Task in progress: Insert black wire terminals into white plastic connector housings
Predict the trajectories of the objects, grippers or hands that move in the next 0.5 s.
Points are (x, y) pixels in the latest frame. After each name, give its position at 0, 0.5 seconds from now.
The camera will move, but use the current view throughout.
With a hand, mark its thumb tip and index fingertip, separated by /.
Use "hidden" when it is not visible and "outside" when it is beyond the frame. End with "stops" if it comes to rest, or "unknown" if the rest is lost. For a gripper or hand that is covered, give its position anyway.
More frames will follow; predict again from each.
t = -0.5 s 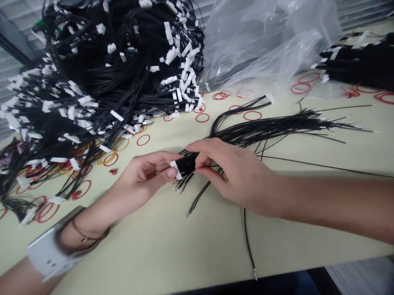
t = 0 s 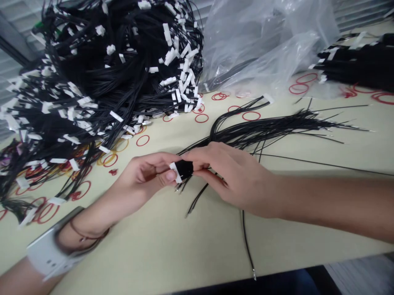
left hand: (184, 174)/(183, 178) (182, 171)/(186, 170)

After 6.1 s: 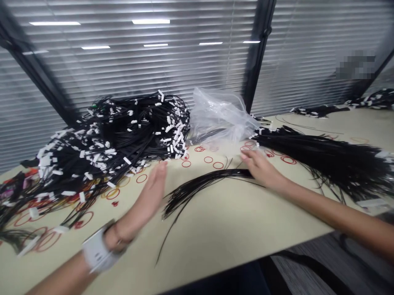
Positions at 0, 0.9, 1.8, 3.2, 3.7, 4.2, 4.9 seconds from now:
bundle of loose black wires: (209, 178) (198, 173) (187, 188) (200, 182) (202, 181) (206, 181) (216, 178)
black wire harness with white connectors: hidden hidden hidden (164, 89) (150, 122) (168, 146) (193, 177)
left hand: (164, 167)/(171, 163) (182, 214)/(167, 178) (168, 212)/(177, 205) (168, 210)/(175, 201) (167, 207)/(175, 200) (169, 209)/(175, 202) (153, 187)/(156, 187)
right hand: (242, 157)/(238, 154) (214, 191)/(207, 167) (130, 157)/(131, 153) (174, 67)/(173, 71) (155, 98)/(155, 102) unknown

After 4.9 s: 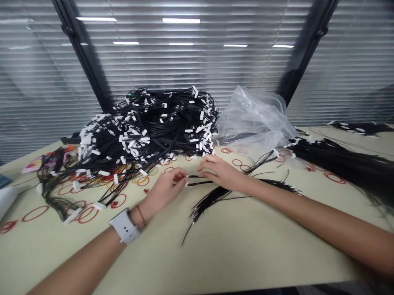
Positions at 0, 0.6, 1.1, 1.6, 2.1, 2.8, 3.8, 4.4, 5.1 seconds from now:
black wire harness with white connectors: (233, 175) (237, 178) (241, 175) (238, 176) (239, 175) (240, 175) (241, 177) stops
left hand: (188, 178)/(190, 179) (194, 181)/(195, 176) (196, 182)/(196, 180) (197, 186)/(196, 183) (197, 186)/(197, 184) (197, 186)/(197, 184) (201, 189)/(200, 187) (201, 189)/(200, 186) (203, 193)/(203, 190)
right hand: (201, 176)/(198, 178) (210, 201)/(212, 202) (207, 184)/(205, 189) (210, 182)/(210, 186) (210, 184)/(209, 188) (211, 185)/(210, 189) (211, 183)/(213, 188) (212, 185)/(212, 190) (209, 189)/(209, 195)

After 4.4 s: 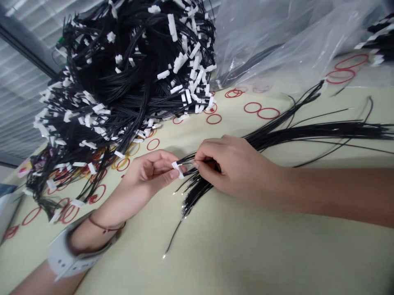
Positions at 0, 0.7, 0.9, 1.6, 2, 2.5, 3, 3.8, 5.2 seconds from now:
left hand: (183, 170)/(183, 165) (188, 175)/(187, 170) (186, 170)/(184, 165) (187, 174)/(187, 168) (186, 174)/(187, 169) (190, 178)/(189, 176) (180, 170)/(179, 165) (182, 172)/(181, 166) (184, 175)/(185, 168)
right hand: (199, 160)/(203, 167) (194, 169)/(198, 176) (196, 162)/(193, 166) (203, 165)/(198, 171) (201, 165)/(196, 172) (199, 167)/(195, 174) (212, 178)/(205, 185) (198, 164)/(203, 171) (205, 163)/(201, 170)

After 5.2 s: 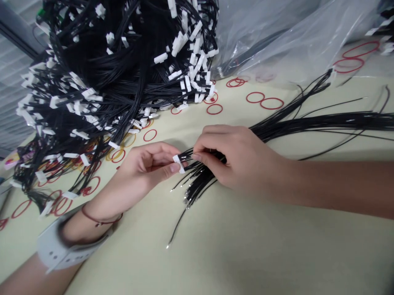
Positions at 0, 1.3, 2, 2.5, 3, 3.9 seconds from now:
left hand: (183, 166)/(184, 158) (184, 165)/(185, 157) (183, 162)/(183, 156) (179, 165)/(178, 158) (176, 166)/(174, 157) (178, 165)/(175, 157)
right hand: (205, 153)/(201, 161) (204, 157)/(198, 164) (208, 180)/(208, 187) (203, 161)/(202, 171) (202, 155)/(201, 162) (205, 155)/(207, 165)

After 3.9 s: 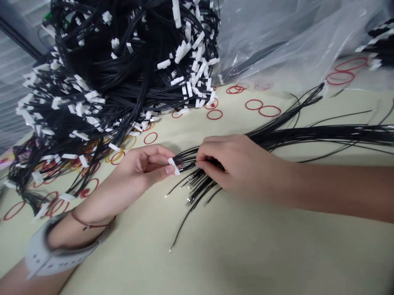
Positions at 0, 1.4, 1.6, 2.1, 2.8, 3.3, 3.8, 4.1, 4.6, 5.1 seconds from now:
left hand: (179, 169)/(176, 161) (179, 169)/(177, 162) (179, 169)/(178, 162) (179, 171)/(179, 163) (183, 173)/(186, 163) (189, 175)/(189, 165) (188, 167)/(188, 159) (188, 167)/(190, 158) (189, 163)/(189, 158) (187, 166)/(188, 161)
right hand: (205, 160)/(207, 169) (205, 164)/(206, 174) (204, 164)/(206, 174) (201, 165)/(203, 172) (197, 168)/(200, 175) (201, 169)/(201, 175) (203, 164)/(199, 171) (205, 162)/(187, 156) (205, 156)/(193, 142) (208, 163)/(190, 156)

